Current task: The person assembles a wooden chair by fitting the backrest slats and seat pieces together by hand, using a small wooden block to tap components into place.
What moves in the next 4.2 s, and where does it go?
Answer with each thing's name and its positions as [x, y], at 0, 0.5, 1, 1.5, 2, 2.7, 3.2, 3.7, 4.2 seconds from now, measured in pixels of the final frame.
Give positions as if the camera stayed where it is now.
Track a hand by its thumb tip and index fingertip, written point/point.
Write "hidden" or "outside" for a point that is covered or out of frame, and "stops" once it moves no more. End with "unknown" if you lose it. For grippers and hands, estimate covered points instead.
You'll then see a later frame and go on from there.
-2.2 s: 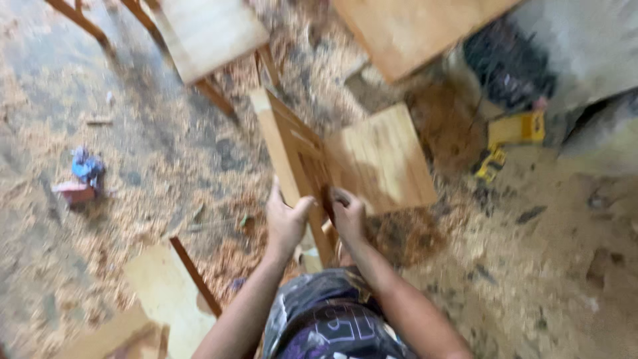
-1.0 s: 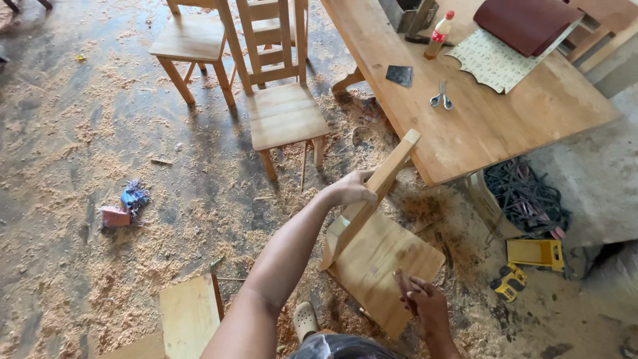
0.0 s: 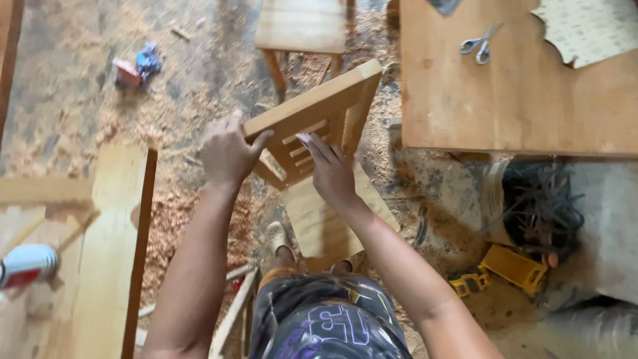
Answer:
wooden chair with slatted backrest: [311, 175] [288, 174] [301, 165] [301, 166] [302, 170] [298, 172] stops
small folded piece of sandpaper: [305, 141] [287, 139] [323, 120] [293, 136] [304, 133] [296, 137] [322, 126] [291, 139] [306, 135]
right hand: [319, 161]/[309, 137] [297, 163]/[286, 138] [328, 143]/[320, 120] [303, 157]/[294, 134] [318, 156]/[307, 141] [316, 161]/[298, 142] [333, 148]/[321, 129] [323, 156]/[307, 132] [322, 157]/[304, 138]

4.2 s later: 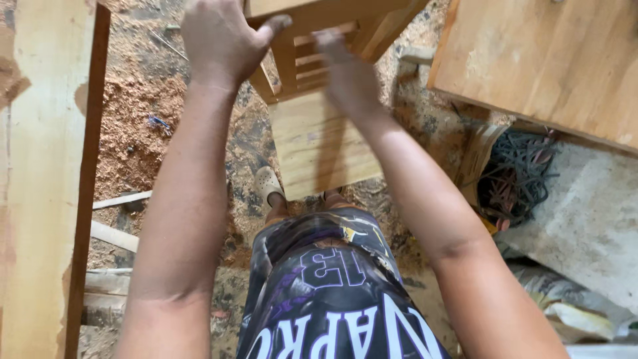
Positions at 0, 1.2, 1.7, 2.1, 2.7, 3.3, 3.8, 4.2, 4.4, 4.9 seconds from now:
small folded piece of sandpaper: [326, 38] [352, 31] [344, 27] [337, 31] [341, 29] [305, 35] [342, 27] [344, 33] [305, 44] [325, 39]
left hand: [288, 24]/[248, 5] [288, 24]/[249, 15] [288, 23]/[259, 19] [287, 23]/[260, 13] [277, 21]/[258, 16] [285, 14]/[254, 15] [282, 18]/[259, 13] [285, 23]/[247, 12] [283, 22]/[246, 9] [279, 25]/[241, 4]
right hand: [340, 74]/[323, 43] [355, 63]/[351, 36] [342, 59]/[342, 30] [341, 68]/[332, 25] [348, 63]/[335, 31] [320, 74]/[304, 37] [344, 55]/[330, 20] [350, 65]/[336, 31] [321, 80]/[306, 49] [336, 67]/[316, 29]

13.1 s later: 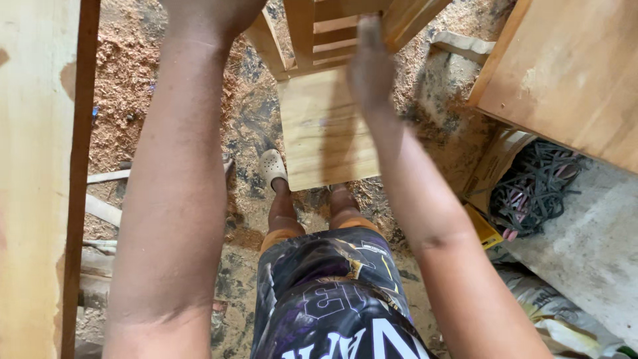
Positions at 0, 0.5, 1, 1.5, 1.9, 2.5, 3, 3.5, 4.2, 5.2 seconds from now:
wooden chair with slatted backrest: hidden [337, 68] [334, 82] [355, 104] [370, 131] [353, 125] [360, 114] [382, 131] [420, 122] [441, 113]
small folded piece of sandpaper: [369, 22] [371, 156] [374, 154] [373, 187] [371, 197] [349, 215] [356, 204] [322, 118] [366, 80] [383, 79]
right hand: [364, 43]/[361, 12] [365, 169]/[368, 142] [375, 171]/[372, 144] [365, 198]/[376, 173] [355, 207]/[372, 187] [343, 224]/[351, 202] [351, 213]/[360, 190] [318, 126]/[324, 111] [331, 78]/[373, 78] [353, 72]/[401, 70]

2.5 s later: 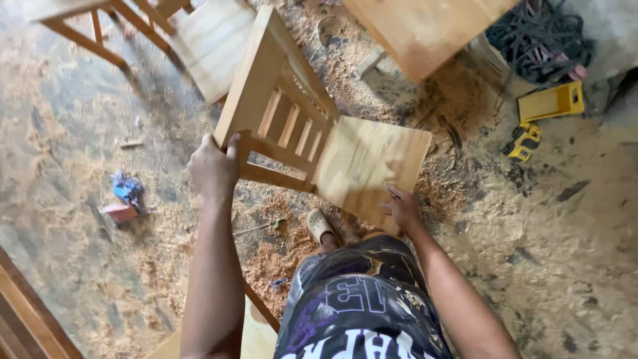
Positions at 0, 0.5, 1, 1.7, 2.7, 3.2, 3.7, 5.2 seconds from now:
wooden chair with slatted backrest: [322, 148] [318, 140] [332, 135] [340, 112] [343, 98] [342, 95] [343, 94] [333, 81]
small folded piece of sandpaper: [393, 192] [385, 181] [317, 160] [308, 123] [313, 114] [307, 121] [315, 109] [311, 125]
left hand: [236, 139]/[221, 150] [229, 127]/[214, 139] [240, 138]/[222, 121] [251, 105]/[236, 58] [260, 88]/[250, 39] [253, 85]/[240, 37] [255, 80]/[243, 34] [264, 78]/[249, 27]
right hand: [394, 201]/[386, 184] [386, 189]/[379, 172] [318, 166]/[315, 156] [292, 141]/[310, 118] [296, 128]/[316, 101] [286, 140]/[310, 110] [295, 132]/[315, 107] [298, 139]/[318, 113]

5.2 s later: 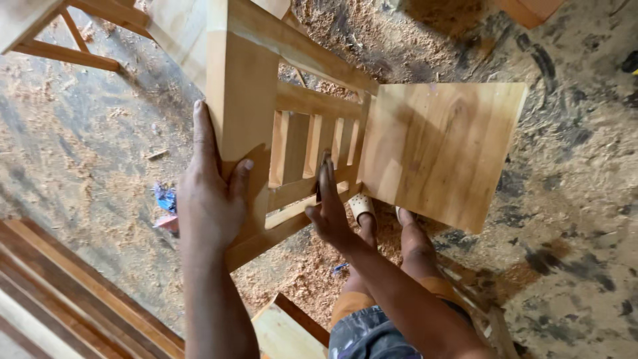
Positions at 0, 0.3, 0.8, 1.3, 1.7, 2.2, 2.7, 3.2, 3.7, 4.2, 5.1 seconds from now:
wooden chair with slatted backrest: [351, 140] [346, 135] [306, 159] [306, 161] [302, 156] [313, 156] [312, 158] [316, 155] [315, 148] [317, 156] [365, 149]
small folded piece of sandpaper: [324, 168] [323, 147] [313, 180] [306, 156] [304, 152] [316, 135] [309, 169] [311, 171] [310, 133] [304, 185] [350, 150]
left hand: [244, 162]/[193, 104] [240, 161]/[185, 104] [261, 154]/[213, 83] [241, 153]/[195, 88] [241, 156]/[194, 88] [237, 154]/[186, 83] [235, 156]/[182, 82] [235, 156]/[180, 85] [238, 156]/[185, 89] [244, 159]/[190, 86] [251, 161]/[199, 94]
right hand: [311, 189]/[329, 150] [317, 165]/[330, 132] [313, 182]/[327, 148] [292, 169]/[311, 131] [293, 175]/[307, 138] [302, 163]/[317, 132] [301, 181]/[316, 147] [299, 191]/[315, 161] [302, 160]/[316, 126] [296, 202]/[310, 167] [342, 166]/[350, 148]

